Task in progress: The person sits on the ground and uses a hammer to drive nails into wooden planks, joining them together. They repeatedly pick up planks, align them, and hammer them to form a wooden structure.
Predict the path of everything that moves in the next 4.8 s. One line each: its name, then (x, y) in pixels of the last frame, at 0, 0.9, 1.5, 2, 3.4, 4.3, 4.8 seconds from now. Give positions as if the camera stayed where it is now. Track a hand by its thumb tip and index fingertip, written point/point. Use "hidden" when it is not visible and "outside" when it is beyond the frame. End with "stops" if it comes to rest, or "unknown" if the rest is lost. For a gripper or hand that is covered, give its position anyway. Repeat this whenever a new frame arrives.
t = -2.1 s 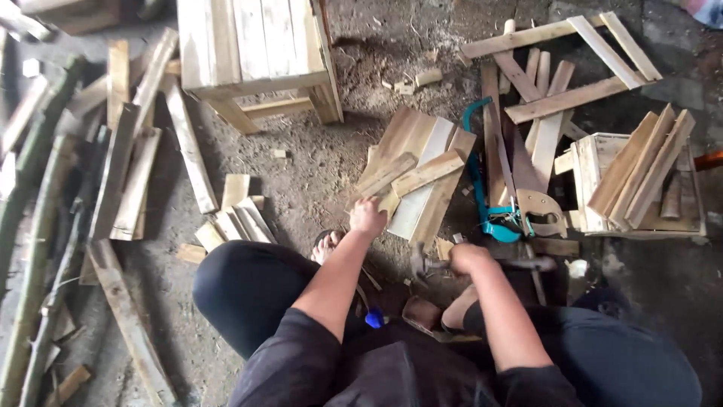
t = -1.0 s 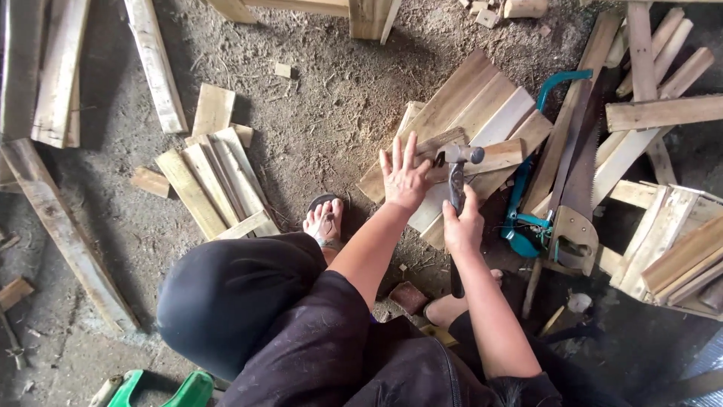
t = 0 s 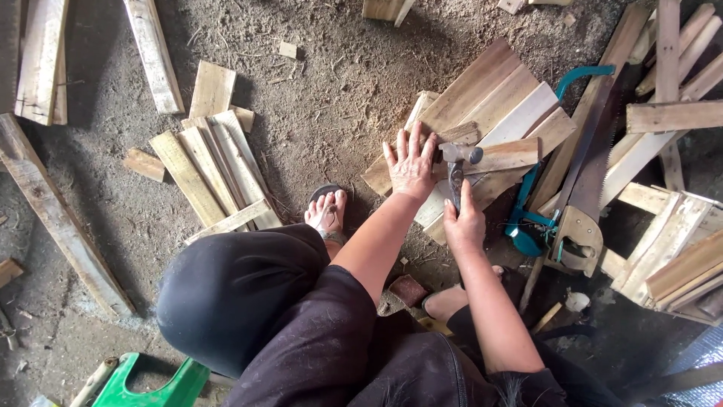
claw hammer with dark handle: (456, 194) (508, 204) (493, 178) (495, 178) (504, 203) (483, 219) (491, 201)
left hand: (439, 179)/(433, 136) (450, 187)/(461, 174) (451, 182)/(461, 175) (456, 170)/(462, 159) (452, 174)/(461, 166) (457, 155)/(457, 122) (450, 153)/(454, 121)
right hand: (446, 203)/(463, 181) (495, 213)/(517, 196) (488, 198)/(495, 175) (484, 199)/(497, 178) (481, 191)/(489, 171) (472, 258)/(486, 228) (478, 228)/(487, 218)

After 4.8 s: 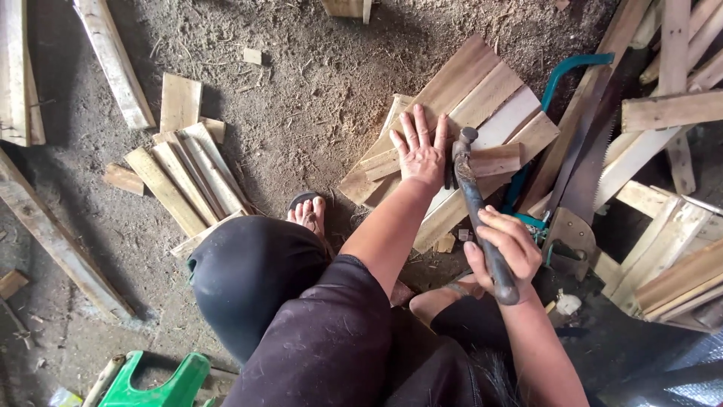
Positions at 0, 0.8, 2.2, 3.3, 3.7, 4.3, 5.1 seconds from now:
claw hammer with dark handle: (479, 211) (588, 183) (501, 259) (490, 210) (487, 227) (484, 248) (484, 248)
panel of wooden planks with cross battens: (450, 138) (457, 159) (518, 236) (486, 169) (509, 161) (559, 200) outside
left hand: (441, 150)/(444, 114) (447, 186)/(447, 121) (440, 234)/(440, 244) (369, 163)/(362, 160) (386, 164)/(382, 158) (420, 181)/(418, 180) (502, 182)/(497, 174)
right hand: (465, 241)/(475, 230) (652, 213)/(649, 204) (534, 350)/(546, 349) (515, 257)/(519, 244) (493, 242)/(514, 224) (433, 234)/(431, 186) (704, 260)/(707, 243)

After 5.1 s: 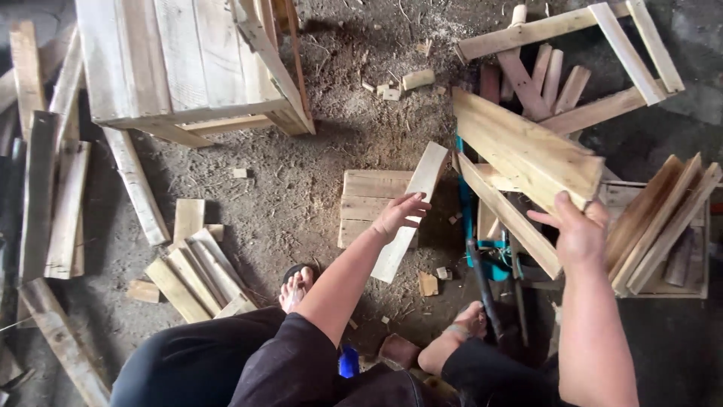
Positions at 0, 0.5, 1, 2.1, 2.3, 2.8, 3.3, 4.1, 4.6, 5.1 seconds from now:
claw hammer with dark handle: (483, 288) (483, 288) (483, 288) (483, 288) (483, 288) (483, 288) (507, 285) (454, 317) (464, 253) (447, 256)
panel of wooden planks with cross battens: (522, 167) (583, 172) (537, 206) (374, 201) (378, 199) (383, 191) (381, 198) stops
pale whitish plank: (409, 211) (412, 203) (367, 190) (319, 182) stops
left hand: (418, 195)/(425, 195) (394, 252)/(374, 241) (330, 239)/(326, 226) (307, 204)/(307, 209) (306, 199)/(302, 196) (381, 216)/(387, 197) (378, 210)/(380, 194) (383, 224)/(387, 213) (384, 228)/(386, 208) (382, 211)/(384, 213)
right hand: (562, 196)/(560, 184) (656, 222)/(660, 192) (620, 252)/(627, 209) (434, 201)/(439, 200) (432, 202)/(441, 199) (490, 276)/(496, 280) (494, 292)/(503, 292) (453, 300)/(440, 297) (445, 271)/(452, 272) (433, 255)/(430, 263)

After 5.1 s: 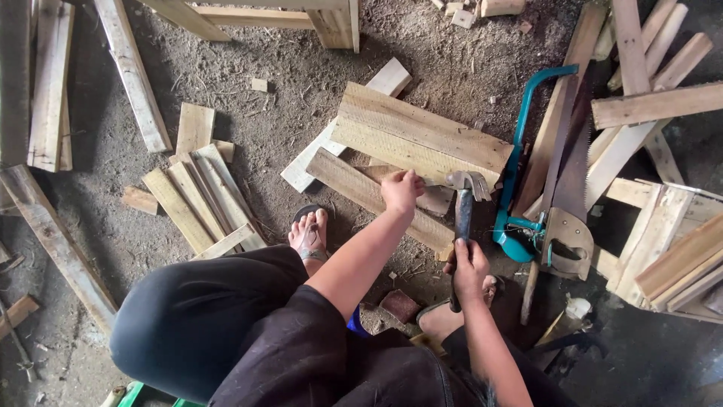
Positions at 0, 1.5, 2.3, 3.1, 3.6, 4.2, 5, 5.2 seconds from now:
claw hammer with dark handle: (462, 232) (462, 218) (511, 194) (512, 201) (505, 203) (510, 192) (514, 189) (507, 174)
right hand: (461, 239)/(454, 246) (464, 235)/(476, 227) (504, 194)/(514, 187) (508, 197)/(523, 190) (501, 197)/(510, 191) (509, 189)/(520, 189) (506, 184)/(516, 187) (501, 181)/(513, 178)

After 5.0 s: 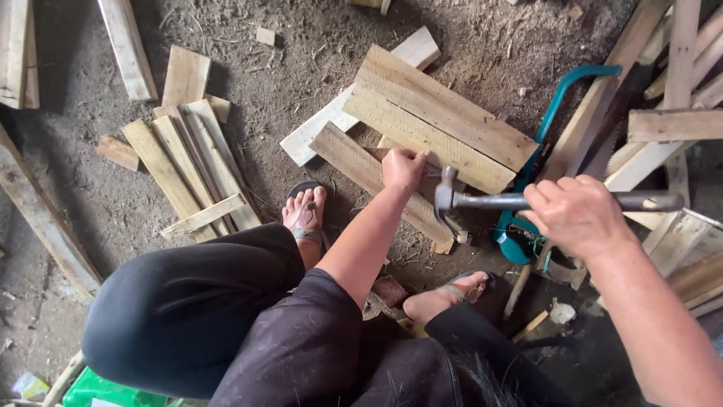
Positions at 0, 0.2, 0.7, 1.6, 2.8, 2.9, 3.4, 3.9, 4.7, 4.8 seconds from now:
claw hammer with dark handle: (537, 201) (530, 183) (535, 188) (485, 221) (486, 216) (491, 215) (507, 223) (481, 199) (516, 242) (508, 236)
panel of wooden planks with cross battens: (425, 136) (425, 139) (424, 142) (425, 133) (431, 131) (434, 131) (442, 126) (444, 123) (457, 104) (456, 99)
left hand: (424, 157)/(421, 167) (426, 157)/(420, 168) (426, 157)/(422, 168) (428, 153)/(425, 166) (427, 160)/(442, 126) (430, 155)/(444, 126) (437, 151)/(454, 113) (438, 148)/(452, 113) (450, 113)/(447, 104) (448, 103)/(448, 93)
right hand: (529, 195)/(541, 201) (523, 189)/(536, 189) (527, 185)/(539, 187) (482, 234)/(476, 246) (487, 234)/(478, 239) (492, 235)/(481, 242) (500, 239)/(487, 250) (476, 216)/(476, 221) (520, 253)/(499, 261) (506, 249)/(490, 259)

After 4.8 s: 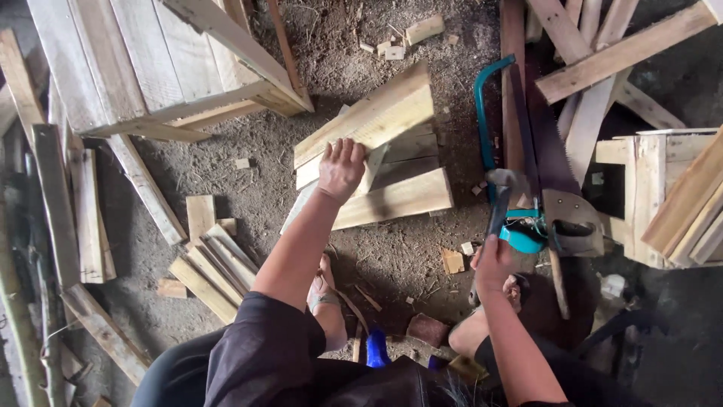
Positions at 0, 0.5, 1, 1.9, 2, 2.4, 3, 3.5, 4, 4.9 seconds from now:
claw hammer with dark handle: (496, 224) (473, 259) (466, 267) (449, 288) (449, 288) (449, 288) (470, 245) (419, 342) (480, 387) (469, 393)
panel of wooden planks with cross battens: (369, 145) (333, 141) (411, 261) (406, 282) (412, 281) (398, 257) (399, 244) (420, 251) (446, 232) (424, 239)
left hand: (366, 150)/(361, 145) (326, 171)/(327, 161) (413, 295)/(406, 277) (411, 306)/(411, 296) (411, 300)/(409, 290) (397, 276)/(392, 274) (398, 263)/(391, 262) (412, 267)/(407, 259) (420, 269)/(425, 250) (416, 281)/(411, 269)
right hand: (492, 236)/(485, 251) (472, 248)/(477, 245) (384, 295)/(419, 254) (393, 305)/(414, 284) (389, 304)/(410, 279) (466, 259)/(476, 255) (476, 260)/(487, 256) (449, 330)/(468, 319) (460, 335)/(481, 326) (450, 356)/(469, 349)

